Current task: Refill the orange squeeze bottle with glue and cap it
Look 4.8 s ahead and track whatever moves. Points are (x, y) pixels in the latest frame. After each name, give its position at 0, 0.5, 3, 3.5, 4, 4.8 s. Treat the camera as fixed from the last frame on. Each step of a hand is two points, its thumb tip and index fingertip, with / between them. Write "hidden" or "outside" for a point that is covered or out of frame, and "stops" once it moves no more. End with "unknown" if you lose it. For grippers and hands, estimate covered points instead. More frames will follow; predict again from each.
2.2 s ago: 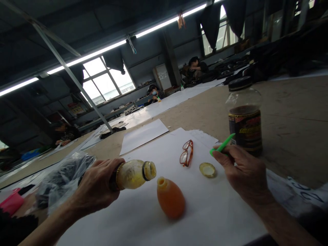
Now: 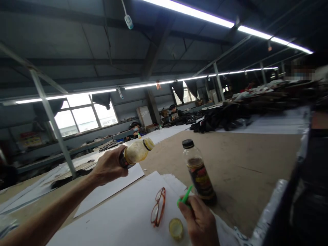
yellow-stained glue bottle with dark label: hidden (158, 132) hidden outside outside outside
green nozzle cap: (184, 197) (186, 198) outside outside (171, 244) (117, 244)
right hand: (182, 201)/(184, 208) (184, 201)/(184, 210) outside unknown

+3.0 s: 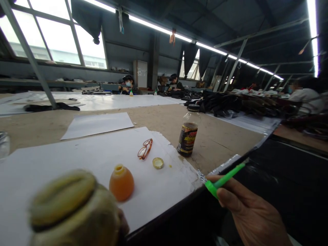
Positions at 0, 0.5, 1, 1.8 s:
yellow-stained glue bottle with dark label: hidden (23, 181) (46, 170) (50, 168)
green nozzle cap: (223, 181) (194, 173) (167, 165) (118, 158)

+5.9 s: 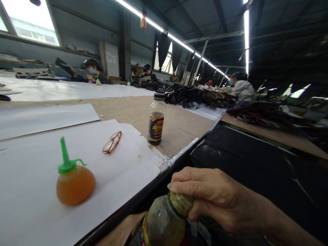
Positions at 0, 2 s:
yellow-stained glue bottle with dark label: (161, 224) (162, 213)
left hand: (155, 231)/(155, 222) (155, 236)/(158, 213)
right hand: (189, 204)/(168, 195) (178, 203)/(166, 186)

